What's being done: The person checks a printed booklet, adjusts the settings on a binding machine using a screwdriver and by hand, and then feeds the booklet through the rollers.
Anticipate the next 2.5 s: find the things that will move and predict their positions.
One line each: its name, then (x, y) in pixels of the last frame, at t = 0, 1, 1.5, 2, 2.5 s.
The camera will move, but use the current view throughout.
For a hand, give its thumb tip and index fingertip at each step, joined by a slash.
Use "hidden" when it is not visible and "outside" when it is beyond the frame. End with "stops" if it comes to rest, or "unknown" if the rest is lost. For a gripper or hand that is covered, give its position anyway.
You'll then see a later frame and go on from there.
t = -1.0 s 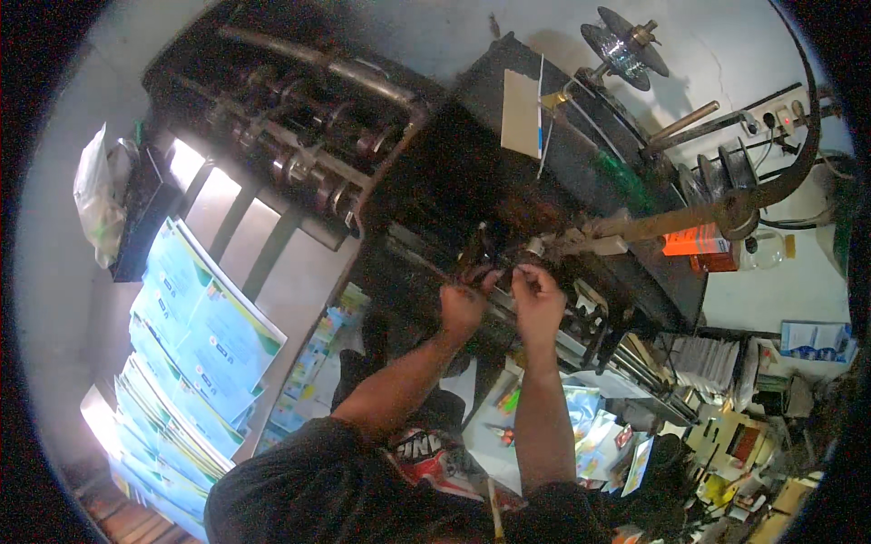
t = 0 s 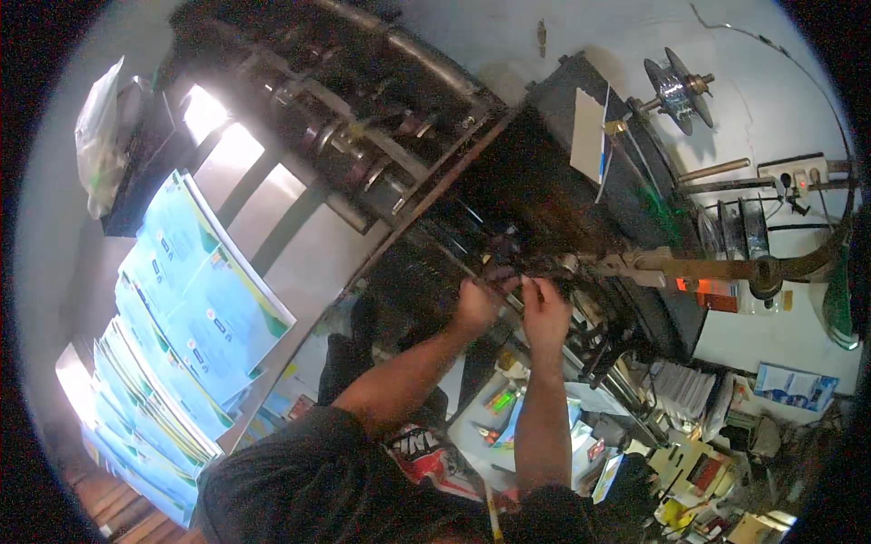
left hand: (498, 271)/(502, 266) (365, 361)/(363, 354) (414, 355)/(404, 350) (418, 315)/(409, 312) (373, 369)/(370, 368)
right hand: (525, 282)/(530, 283) (589, 516)/(651, 478) (546, 449)/(554, 451) (556, 418)/(575, 410) (577, 434)/(596, 422)

